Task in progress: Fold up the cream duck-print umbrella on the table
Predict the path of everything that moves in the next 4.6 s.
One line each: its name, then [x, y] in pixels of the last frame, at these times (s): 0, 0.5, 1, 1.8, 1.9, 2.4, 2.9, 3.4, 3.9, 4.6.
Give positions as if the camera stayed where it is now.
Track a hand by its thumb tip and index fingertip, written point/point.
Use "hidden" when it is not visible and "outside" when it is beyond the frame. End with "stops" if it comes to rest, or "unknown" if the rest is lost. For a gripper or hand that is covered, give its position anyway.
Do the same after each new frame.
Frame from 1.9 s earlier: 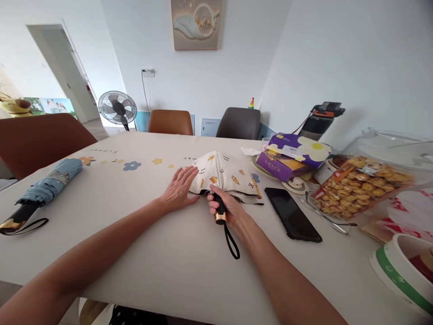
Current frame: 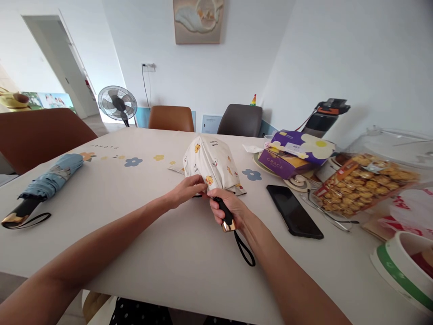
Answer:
cream duck-print umbrella: [211, 172] [206, 177] [220, 171] [216, 175] [216, 174] [217, 177] [214, 179] [214, 180] [213, 181] [210, 178]
left hand: [207, 186]/[207, 188] [196, 169]/[197, 164] [201, 164]/[200, 164] [242, 188]/[251, 188] [243, 177]/[252, 177] [187, 162]/[184, 146] [181, 185]/[183, 182] [194, 157]/[192, 157] [192, 154]/[187, 159] [186, 162]/[187, 159]
right hand: [209, 192]/[208, 196] [197, 201]/[197, 202] [204, 195]/[209, 202] [211, 191]/[210, 195] [207, 193]/[209, 196] [203, 191]/[207, 196] [209, 187]/[211, 193] [206, 199]/[211, 201] [206, 200]/[211, 202] [210, 182]/[209, 192]

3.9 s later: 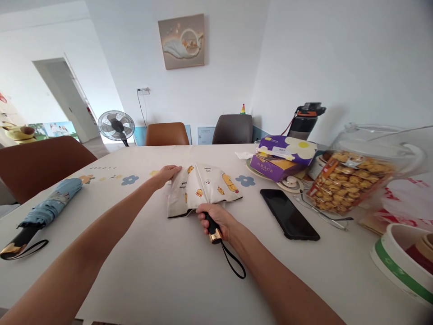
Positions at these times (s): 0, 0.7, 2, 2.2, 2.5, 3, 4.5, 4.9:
left hand: [183, 167]/[180, 172] [178, 176]/[179, 172] [196, 165]/[201, 169] [187, 161]/[194, 165] [173, 167]/[174, 169] [232, 197]/[235, 188] [167, 183]/[166, 185] [172, 194]/[170, 193]
right hand: [198, 211]/[203, 212] [201, 193]/[201, 202] [190, 201]/[191, 204] [186, 208]/[188, 211] [186, 209]/[189, 212] [194, 206]/[194, 210] [205, 192]/[203, 203] [202, 202]/[206, 205]

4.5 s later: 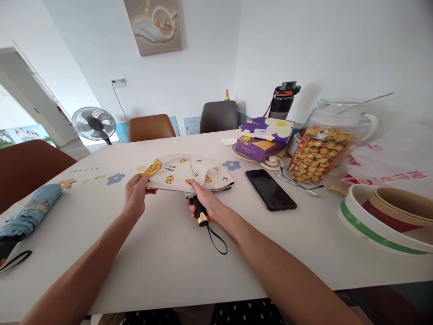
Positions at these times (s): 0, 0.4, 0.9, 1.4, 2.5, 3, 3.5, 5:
cream duck-print umbrella: [192, 178] [194, 178] [188, 182] [192, 176] [178, 175] [169, 181] [185, 164] [184, 169]
left hand: [152, 175]/[152, 178] [160, 186]/[159, 186] [160, 168]/[157, 172] [173, 171]/[173, 169] unknown
right hand: [191, 179]/[191, 190] [190, 190]/[194, 191] [185, 197]/[190, 197] [184, 196]/[190, 196] [177, 190]/[181, 199] [170, 199]/[163, 203] [184, 183]/[180, 191] [174, 195]/[180, 203]

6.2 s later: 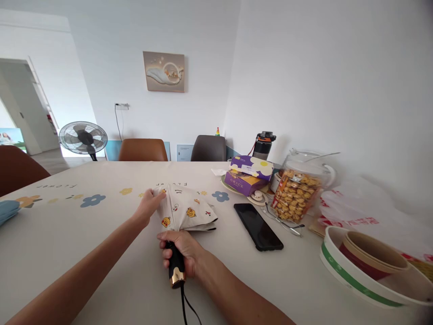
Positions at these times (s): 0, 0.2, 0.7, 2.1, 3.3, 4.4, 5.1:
cream duck-print umbrella: [177, 217] [180, 217] [177, 209] [178, 208] [178, 210] [181, 207] [170, 206]
left hand: [166, 192]/[160, 189] [177, 189]/[173, 181] [213, 218]/[219, 215] [132, 226]/[143, 207] [105, 225]/[120, 226] [177, 202]/[175, 210] [167, 187]/[173, 191]
right hand: [159, 237]/[164, 239] [158, 236]/[162, 238] [169, 226]/[166, 232] [175, 215]/[175, 227] [168, 227]/[174, 230] [169, 230]/[172, 229] [160, 229]/[161, 228]

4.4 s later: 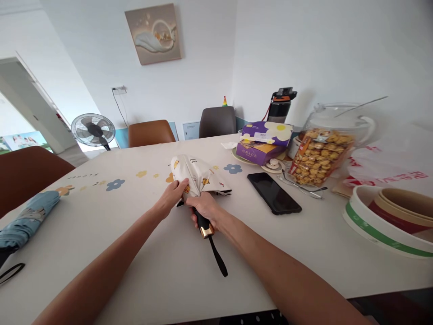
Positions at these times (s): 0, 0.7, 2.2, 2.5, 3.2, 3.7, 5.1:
cream duck-print umbrella: [194, 182] [184, 183] [191, 187] [194, 188] [194, 189] [195, 185] [192, 188]
left hand: [189, 179]/[189, 186] [177, 165]/[184, 169] [191, 180]/[191, 182] [188, 177]/[179, 171] [222, 176]/[228, 177] [154, 176]/[154, 176] [177, 177]/[177, 172]
right hand: [186, 204]/[189, 203] [176, 203]/[178, 203] [180, 194]/[179, 196] [182, 200]/[183, 201] [183, 203]/[185, 203] stops

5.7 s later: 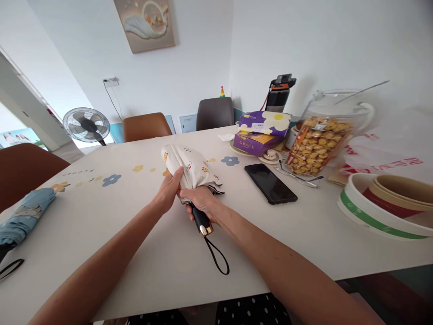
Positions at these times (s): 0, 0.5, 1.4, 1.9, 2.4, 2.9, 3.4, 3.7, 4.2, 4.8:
cream duck-print umbrella: [188, 176] [176, 183] [195, 182] [184, 187] [195, 185] [190, 180] [194, 178] stops
left hand: [184, 167]/[189, 174] [169, 167]/[175, 167] [191, 159]/[191, 152] [205, 184]/[215, 175] [191, 162]/[195, 159] [150, 178]/[148, 184] [147, 189]/[149, 198] [152, 190]/[153, 198] [155, 189]/[155, 192] [158, 195]/[161, 193]
right hand: [179, 196]/[183, 197] [167, 202]/[169, 203] [179, 196]/[181, 197] [179, 198]/[179, 200] [176, 201]/[180, 201] [175, 188]/[180, 196] [182, 185]/[189, 190] [185, 187]/[189, 189] [184, 186]/[191, 190] [189, 179]/[190, 187]

